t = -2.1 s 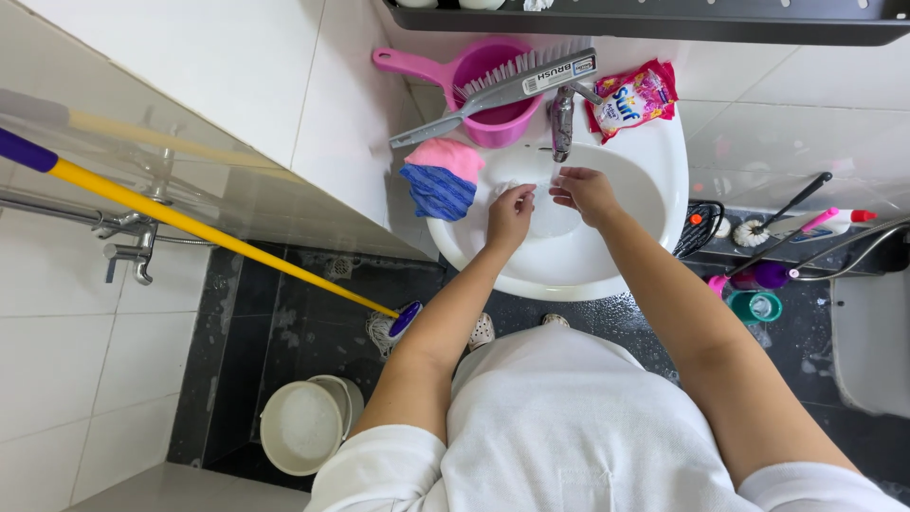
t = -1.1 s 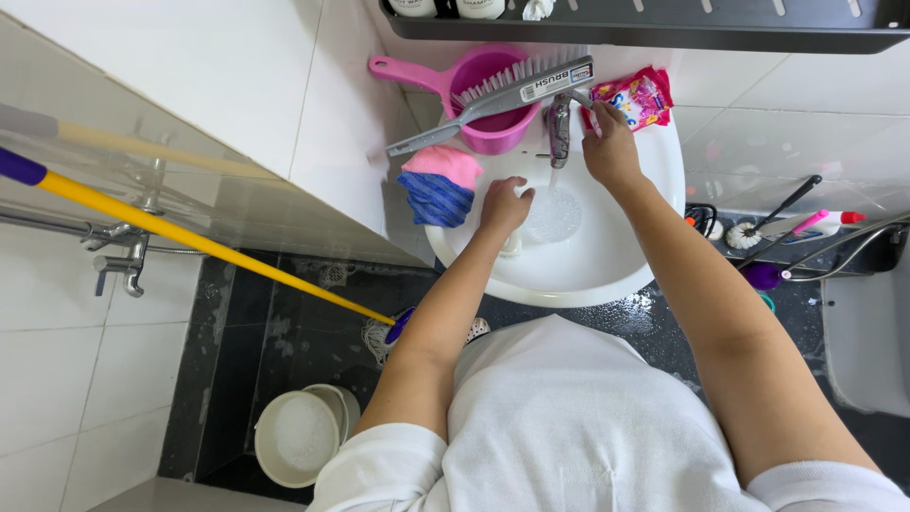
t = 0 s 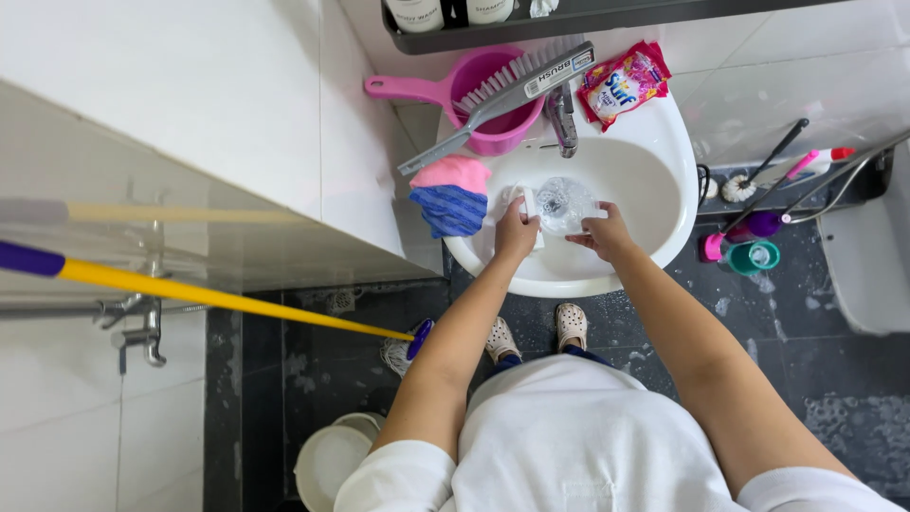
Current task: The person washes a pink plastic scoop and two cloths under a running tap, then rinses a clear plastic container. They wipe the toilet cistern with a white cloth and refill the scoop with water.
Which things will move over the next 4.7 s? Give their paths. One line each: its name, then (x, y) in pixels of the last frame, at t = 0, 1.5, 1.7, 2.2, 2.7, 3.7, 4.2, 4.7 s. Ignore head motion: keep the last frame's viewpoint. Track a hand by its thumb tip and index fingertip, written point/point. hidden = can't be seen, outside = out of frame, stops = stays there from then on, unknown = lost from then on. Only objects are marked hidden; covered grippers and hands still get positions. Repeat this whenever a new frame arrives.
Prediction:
white scrub brush: (529, 213) outside outside outside outside outside outside outside
clear plastic container: (563, 203) outside outside outside outside outside outside outside
left hand: (538, 218)/(524, 196) outside outside outside outside outside outside outside
right hand: (581, 227)/(595, 204) outside outside outside outside outside outside outside

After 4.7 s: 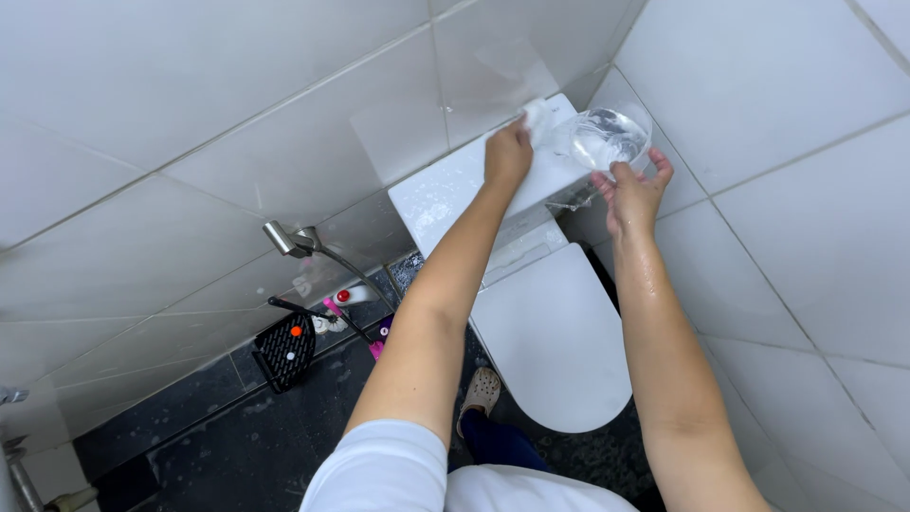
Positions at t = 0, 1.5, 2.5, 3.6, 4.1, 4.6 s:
white scrub brush: (536, 122) (507, 149) (519, 127) (545, 162) (464, 187) (455, 191)
clear plastic container: (610, 139) (587, 140) (608, 151) (615, 183) (531, 189) (509, 170)
left hand: (526, 130)/(526, 115) (502, 153)/(498, 136) (518, 135)/(510, 119) (539, 175)/(541, 153) (459, 188)/(456, 170) (448, 193)/(438, 182)
right hand: (612, 168)/(650, 154) (590, 164)/(624, 148) (614, 171)/(646, 161) (620, 205)/(650, 197) (540, 211)/(569, 196) (506, 188)/(539, 165)

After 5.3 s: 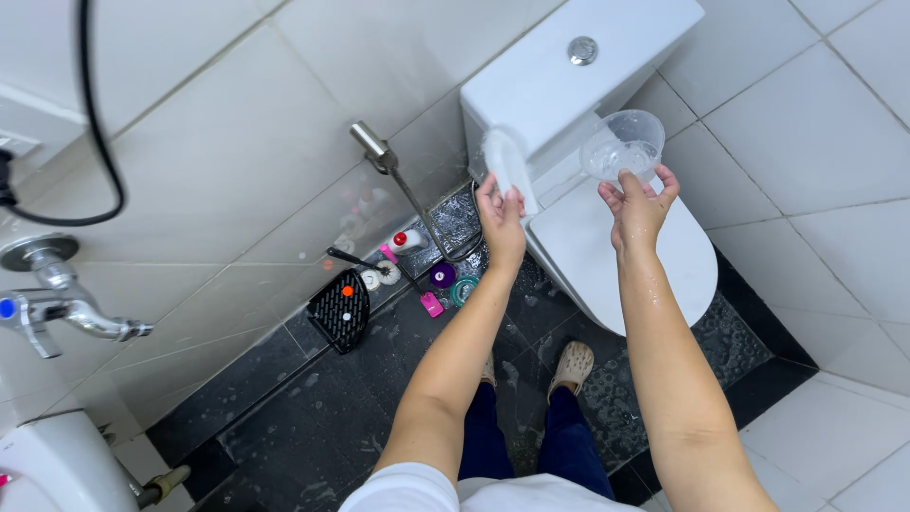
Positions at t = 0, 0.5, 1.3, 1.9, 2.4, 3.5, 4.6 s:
white scrub brush: (509, 168) (509, 186) (558, 180) (565, 191) (573, 221) (540, 283) hidden
clear plastic container: (623, 148) (600, 137) (649, 184) (657, 204) (625, 227) (386, 304) outside
left hand: (513, 192)/(498, 173) (517, 209)/(524, 187) (553, 206)/(564, 191) (564, 210)/(571, 204) (568, 241)/(570, 225) (373, 333)/(356, 320) outside
right hand: (624, 172)/(659, 166) (576, 176)/(613, 144) (637, 212)/(675, 202) (657, 224)/(687, 224) (631, 249)/(654, 246) (413, 315)/(420, 291) outside

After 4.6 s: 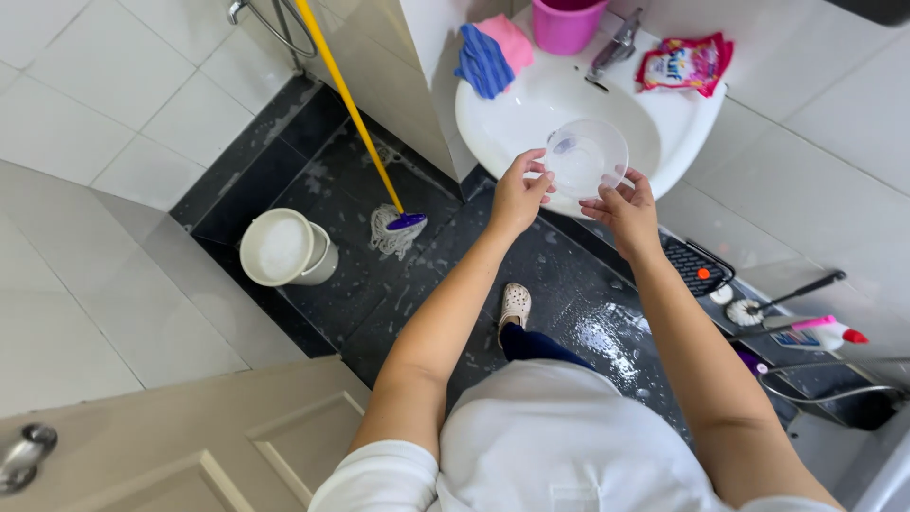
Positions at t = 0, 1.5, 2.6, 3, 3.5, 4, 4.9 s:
clear plastic container: (584, 158) (623, 36) (639, 31) (667, 7) outside outside outside
grey long-handled brush: hidden (570, 40) (614, 89) (648, 44) (657, 37) (661, 62) (665, 10)
Surf detergent packet: (684, 65) (608, 55) (640, 74) (662, 34) (677, 11) (677, 12) outside
left hand: (551, 176)/(545, 151) (521, 71)/(518, 57) (552, 127)/(555, 114) (599, 70)/(612, 51) (633, 44)/(637, 38) (622, 47)/(624, 44) (602, 32)/(609, 18)
right hand: (603, 185)/(617, 169) (616, 98)/(630, 101) (623, 146)/(625, 143) (638, 98)/(638, 106) (651, 87)/(648, 97) (654, 100)/(653, 109) (627, 81)/(623, 88)

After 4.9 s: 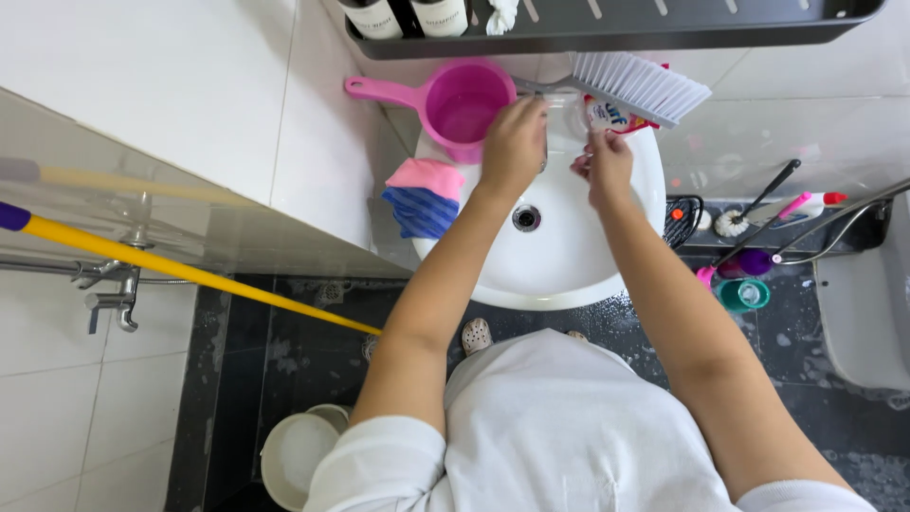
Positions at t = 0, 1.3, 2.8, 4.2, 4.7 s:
clear plastic container: (593, 119) (553, 173) stops
Surf detergent packet: (616, 114) (574, 160) stops
pink plastic scoop: (468, 107) (547, 262) (506, 221) (500, 185) (493, 220)
chrome sink tap lever: (514, 121) (514, 121) (514, 121) (530, 77) (464, 185)
left hand: (542, 121)/(544, 103) (541, 248)/(534, 246) (473, 211)/(465, 185) (463, 200)/(452, 214) (516, 190)/(521, 187)
right hand: (595, 128)/(593, 134) (580, 203)/(551, 204) (544, 213)/(531, 174) (581, 78)/(583, 73) (522, 194)/(512, 185)

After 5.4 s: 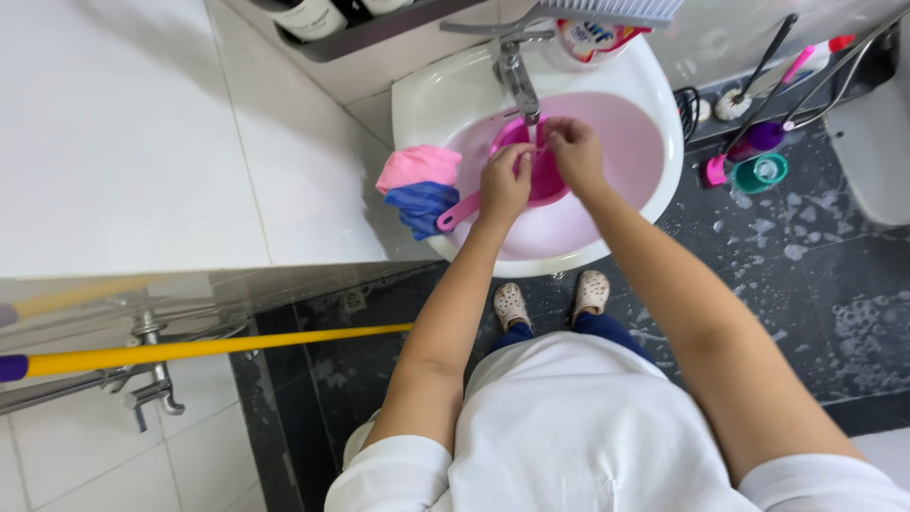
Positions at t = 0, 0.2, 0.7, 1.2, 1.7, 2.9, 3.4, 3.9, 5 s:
pink plastic scoop: (535, 162) (532, 165) (531, 198) (539, 191) stops
left hand: (530, 158)/(533, 148) (501, 176)/(495, 153) (498, 194)/(492, 171) (503, 194)/(492, 167) (506, 190)/(496, 159) (503, 196)/(493, 166) (505, 194)/(493, 162) stops
right hand: (551, 137)/(545, 130) (565, 153)/(558, 137) (567, 203)/(573, 166) (574, 199)/(591, 167) stops

